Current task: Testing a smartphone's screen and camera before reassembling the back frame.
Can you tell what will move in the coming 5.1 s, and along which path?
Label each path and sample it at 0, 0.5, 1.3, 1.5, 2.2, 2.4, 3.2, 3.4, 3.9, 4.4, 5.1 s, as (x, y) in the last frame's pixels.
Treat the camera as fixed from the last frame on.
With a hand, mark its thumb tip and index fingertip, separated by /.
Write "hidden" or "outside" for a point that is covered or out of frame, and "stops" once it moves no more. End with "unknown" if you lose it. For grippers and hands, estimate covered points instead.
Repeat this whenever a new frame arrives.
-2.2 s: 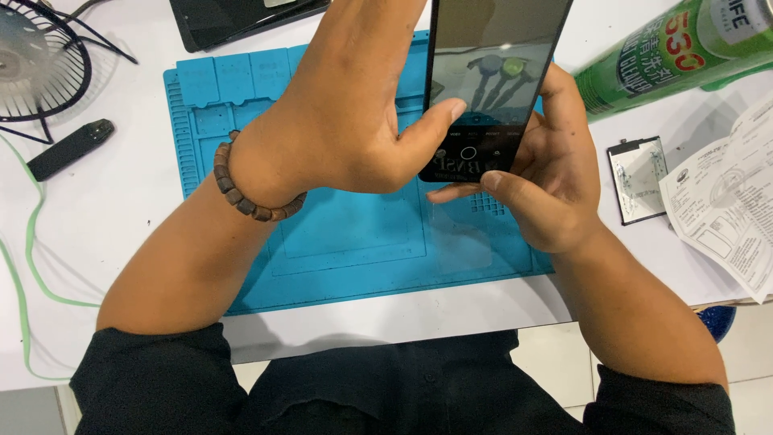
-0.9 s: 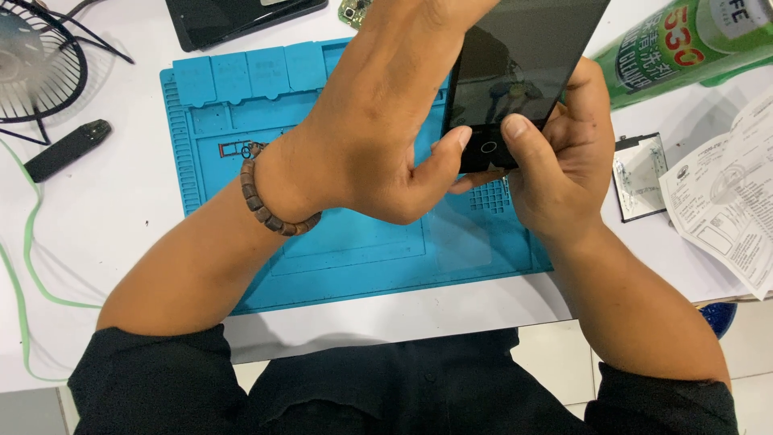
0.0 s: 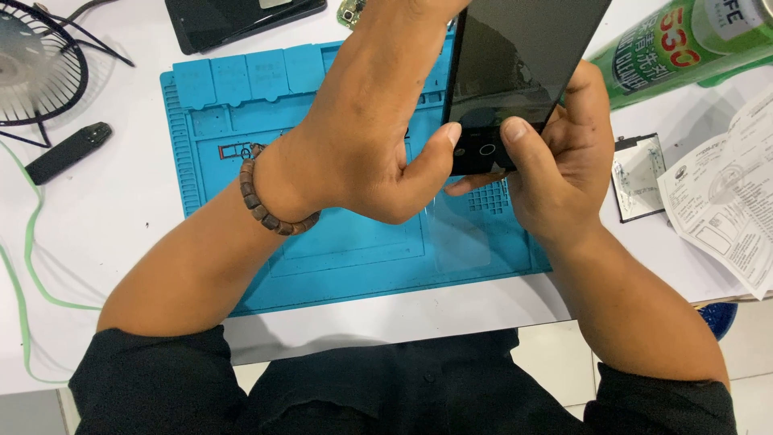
black smartphone: (519, 70) (516, 73) (513, 73) (516, 74) (560, 89) (707, 164) outside outside outside outside outside
left hand: (453, 125)/(482, 1) (465, 114)/outside (460, 125)/outside (460, 126)/outside (502, 176)/outside (565, 278)/(619, 107) outside outside outside outside outside
right hand: (510, 124)/(528, 77) (510, 147)/(527, 71) (505, 159)/(527, 73) (508, 160)/(531, 67) (553, 175)/(585, 85) (656, 259)/(710, 171) outside outside outside outside outside

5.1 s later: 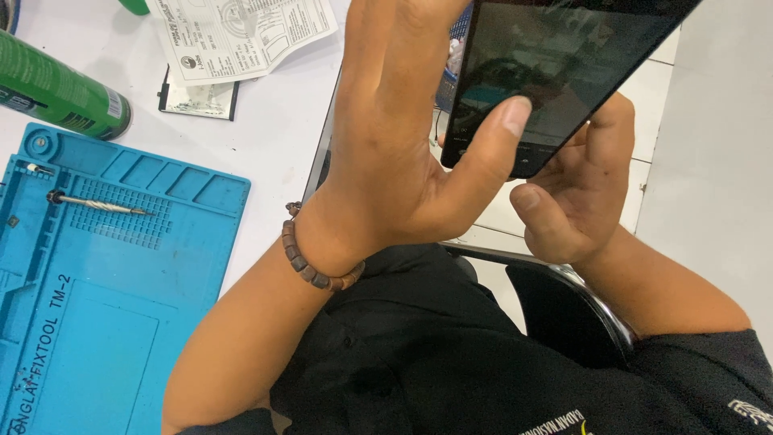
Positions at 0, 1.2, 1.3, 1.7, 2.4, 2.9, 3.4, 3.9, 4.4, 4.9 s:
black smartphone: (556, 70) (323, 186) (313, 197) (330, 211) (381, 202) (356, 205) (273, 207) outside outside outside
left hand: (514, 99)/outside (261, 274)/(279, 111) (231, 300)/(282, 107) (227, 310)/(293, 120) (206, 314)/(309, 123) (202, 310)/(297, 128) (197, 284)/(247, 114) outside outside outside
right hand: (528, 192)/(559, 102) (404, 145)/(308, 214) (395, 143)/(303, 215) (395, 134)/(312, 203) (414, 148)/(364, 193) (399, 159)/(345, 213) (295, 163)/(234, 253) outside/(48, 371) (59, 394)/outside (80, 393)/outside

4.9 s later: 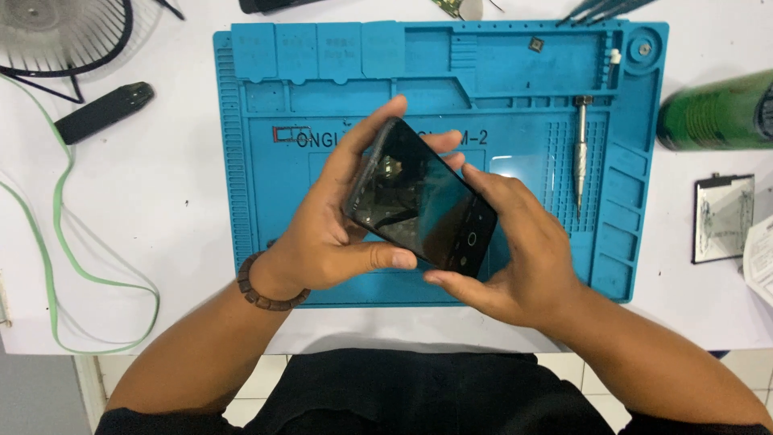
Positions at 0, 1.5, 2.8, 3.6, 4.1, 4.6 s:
black smartphone: (420, 199) (375, 198) (353, 189) (373, 204) (365, 225) (322, 190)
clear plastic screen film: (517, 163) (517, 163) (517, 163) (517, 163) (520, 206) (524, 215)
left hand: (410, 261)/(399, 107) (340, 279)/(334, 81) (353, 268)/(308, 73) (371, 285)/(333, 95) (361, 297)/(326, 124) (334, 243)/(279, 107)
right hand: (427, 282)/(468, 172) (515, 283)/(499, 182) (490, 268)/(622, 202) (489, 267)/(616, 206) (492, 272)/(557, 236) (502, 268)/(571, 214)

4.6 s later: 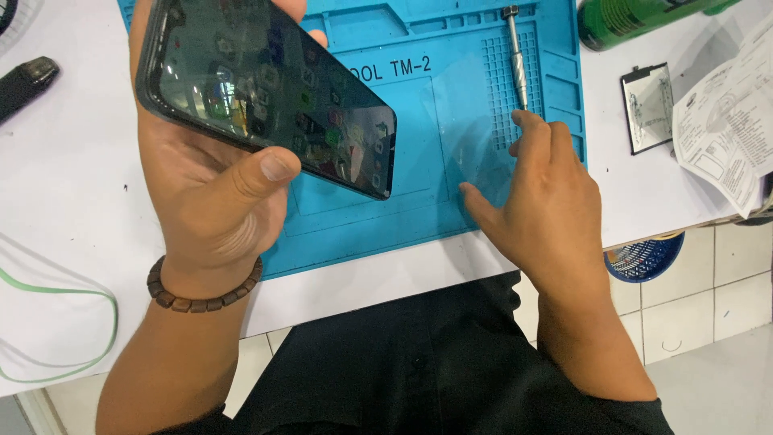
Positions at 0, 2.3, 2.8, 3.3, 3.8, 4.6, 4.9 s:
black smartphone: (266, 91) (372, 123) (386, 136) (378, 129) (384, 108) (415, 127) (408, 152)
left hand: (291, 151)/outside (373, 162)/(312, 22) (386, 190)/(322, 16) (372, 206)/(322, 32) (319, 137)/(319, 22) (330, 165)/(341, 33) (365, 202)/(361, 28)

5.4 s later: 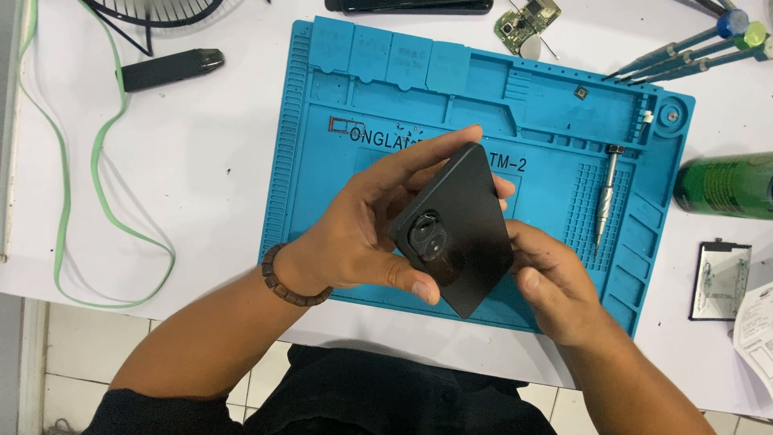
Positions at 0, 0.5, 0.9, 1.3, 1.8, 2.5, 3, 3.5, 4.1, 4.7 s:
black smartphone: (457, 230) (458, 224) (477, 238) (492, 257) (492, 255) (495, 254) (491, 277) (490, 287) stops
left hand: (433, 296)/(471, 135) (441, 294)/(472, 138) (460, 322)/(492, 173) (464, 339)/(504, 196) (465, 337)/(504, 197) (467, 329)/(511, 195) (469, 339)/(517, 210) (467, 342)/(519, 219) (467, 341)/(520, 230) (466, 335)/(518, 224)
right hand: (522, 276)/(469, 235) (468, 304)/(500, 205) (524, 286)/(553, 283) (494, 300)/(505, 297) (503, 293)/(495, 289) (489, 286)/(494, 285) (480, 311)/(494, 294) (477, 318)/(492, 302) (475, 315)/(493, 306) (473, 321)/(493, 295)

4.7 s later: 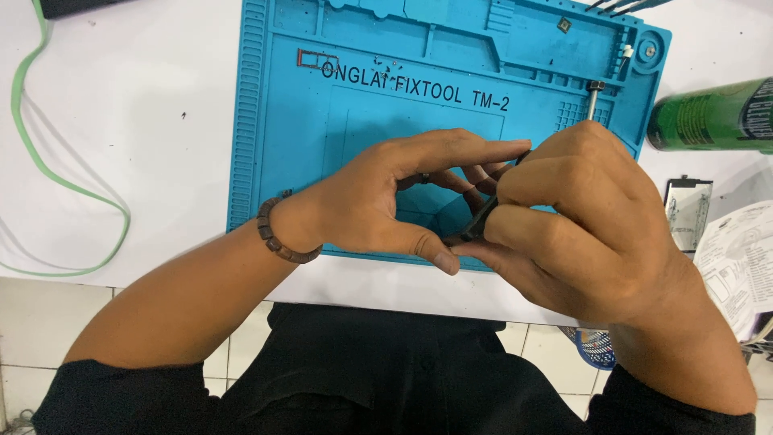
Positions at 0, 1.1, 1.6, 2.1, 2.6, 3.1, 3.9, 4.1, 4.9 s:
black smartphone: (483, 214) (485, 202) (503, 204) (519, 216) (522, 227) (528, 226) (539, 241) (530, 240) (537, 236)
left hand: (459, 270)/(513, 148) (491, 214)/(511, 204) (506, 226)/(512, 208) (518, 236)/(526, 224) (511, 244)/(525, 236) (515, 247)/(527, 236) (518, 238)/(504, 242) (501, 230)/(478, 232) (511, 235)/(466, 223)
right hand: (470, 250)/(488, 224) (522, 190)/(544, 206) (526, 202)/(545, 213) (535, 218)/(564, 239) (539, 235)/(569, 255) (549, 232)/(580, 258) (561, 249)/(598, 272) (565, 250)/(602, 275) (587, 250)/(630, 269)

